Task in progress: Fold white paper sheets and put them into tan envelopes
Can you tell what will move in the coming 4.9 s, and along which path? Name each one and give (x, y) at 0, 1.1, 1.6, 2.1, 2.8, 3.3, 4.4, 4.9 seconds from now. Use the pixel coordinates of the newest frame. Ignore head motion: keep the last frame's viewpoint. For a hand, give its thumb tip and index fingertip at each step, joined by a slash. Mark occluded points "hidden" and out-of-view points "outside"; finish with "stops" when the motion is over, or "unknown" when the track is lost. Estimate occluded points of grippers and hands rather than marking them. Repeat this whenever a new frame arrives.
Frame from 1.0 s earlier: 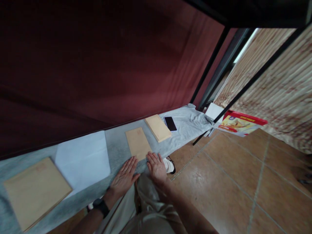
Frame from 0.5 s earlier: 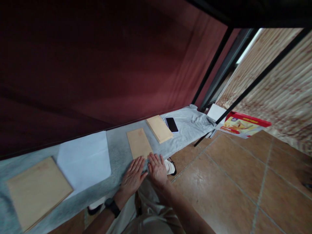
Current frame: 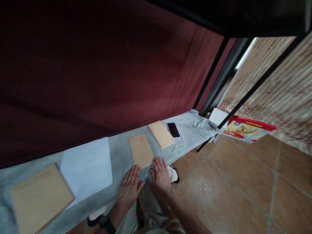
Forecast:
small tan envelope: (141, 151) (141, 151) (140, 150) (147, 148) (148, 147) (140, 149) stops
left hand: (144, 182)/(142, 169) (141, 167)/(138, 165) (146, 165)/(143, 162) (153, 165)/(151, 165) (150, 164)/(147, 166) (146, 160)/(144, 156) (152, 172)/(151, 162) (147, 175)/(146, 164)
right hand: (151, 170)/(152, 162) (148, 173)/(147, 164) (152, 166)/(148, 159) (153, 162)/(153, 165) (160, 155)/(159, 160) (147, 168)/(144, 161) (151, 173)/(147, 164) (153, 169)/(150, 161)

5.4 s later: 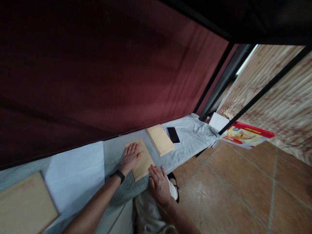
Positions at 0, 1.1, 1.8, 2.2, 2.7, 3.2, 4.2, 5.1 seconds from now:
left hand: (141, 153)/(139, 145) (146, 168)/(150, 159) (145, 193)/(146, 176) (144, 193)/(145, 176) (141, 196)/(140, 178) (138, 180)/(137, 170) (146, 176)/(140, 172) (148, 180)/(144, 182)
right hand: (152, 179)/(148, 169) (152, 179)/(148, 170) (150, 179)/(148, 170) (154, 179)/(152, 169) (146, 184)/(144, 174) (147, 182)/(145, 172) (149, 178)/(146, 168) (154, 170)/(150, 171)

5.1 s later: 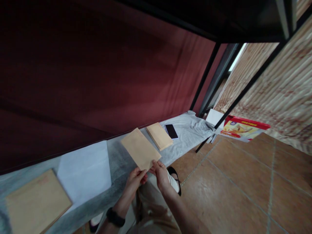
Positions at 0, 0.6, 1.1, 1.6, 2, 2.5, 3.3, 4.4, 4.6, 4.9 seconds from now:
small tan envelope: (141, 150) (139, 153) (137, 155) (137, 153) (137, 154) (138, 156) (138, 156) stops
left hand: (148, 169)/(146, 172) (144, 164)/(142, 163) (139, 170)/(136, 170) (141, 172)/(143, 167) (144, 182)/(141, 169) (141, 155)/(140, 147) (142, 153)/(144, 145) (138, 188)/(137, 173) stops
right hand: (154, 161)/(150, 163) (145, 170)/(140, 164) (145, 171)/(141, 164) (146, 171)/(143, 161) (146, 181)/(142, 170) (148, 177)/(142, 168) (148, 176)/(142, 168) (152, 175)/(147, 167) (143, 179)/(139, 169) (144, 182)/(138, 171)

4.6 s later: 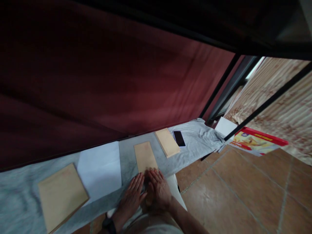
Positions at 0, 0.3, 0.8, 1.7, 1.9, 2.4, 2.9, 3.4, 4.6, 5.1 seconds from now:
small tan envelope: (146, 158) (146, 159) (146, 158) (146, 159) (146, 157) (151, 151) (150, 159) stops
left hand: (146, 192)/(145, 177) (145, 194)/(144, 178) (151, 192)/(151, 176) (144, 176)/(141, 169) (145, 175)/(144, 169) (152, 168)/(150, 168) (153, 172)/(149, 173) (147, 163)/(148, 160) (160, 165)/(162, 158) (160, 184)/(159, 170)
right hand: (150, 184)/(147, 174) (151, 187)/(147, 176) (152, 186)/(150, 175) (151, 187)/(149, 174) (152, 184)/(149, 173) (160, 164)/(158, 170) (161, 172)/(157, 173) (156, 178)/(154, 168) (157, 178)/(154, 170) (161, 180)/(157, 170)

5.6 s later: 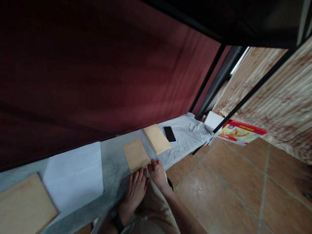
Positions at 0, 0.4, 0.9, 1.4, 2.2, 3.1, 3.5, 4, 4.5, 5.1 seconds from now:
small tan envelope: (137, 156) (137, 155) (133, 150) (138, 156) (138, 157) (140, 160) (140, 159) (139, 159) (139, 155) (139, 157)
left hand: (145, 181)/(147, 172) (146, 173)/(146, 165) (140, 162)/(141, 159) (141, 169)/(139, 167) (138, 173)/(131, 172) (141, 151)/(141, 144) (143, 148)/(142, 141) (143, 151)/(144, 143) (144, 178)/(146, 166) (144, 192)/(143, 175)
right hand: (151, 166)/(148, 165) (152, 166)/(149, 165) (148, 162)/(146, 158) (146, 167)/(146, 163) (145, 183)/(142, 172) (144, 185)/(140, 174) (144, 185)/(141, 174) (144, 184)/(141, 173) (144, 185)/(142, 175) (149, 181)/(145, 171)

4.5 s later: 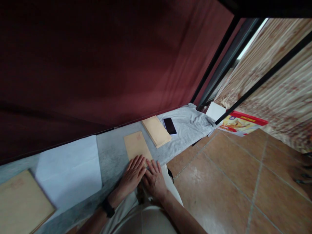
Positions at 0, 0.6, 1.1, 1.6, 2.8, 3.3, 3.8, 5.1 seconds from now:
small tan envelope: (137, 149) (138, 150) (138, 151) (137, 151) (157, 130) stops
left hand: (143, 171)/(146, 159) (144, 185)/(142, 168) (142, 186)/(139, 170) (133, 169)/(130, 163) (157, 141)/(154, 139) (159, 142)/(154, 140) (157, 143)/(153, 137) (157, 144)/(154, 138)
right hand: (144, 178)/(141, 169) (148, 175)/(144, 165) (153, 173)/(150, 163) (145, 176)/(142, 166) (170, 141)/(169, 137) stops

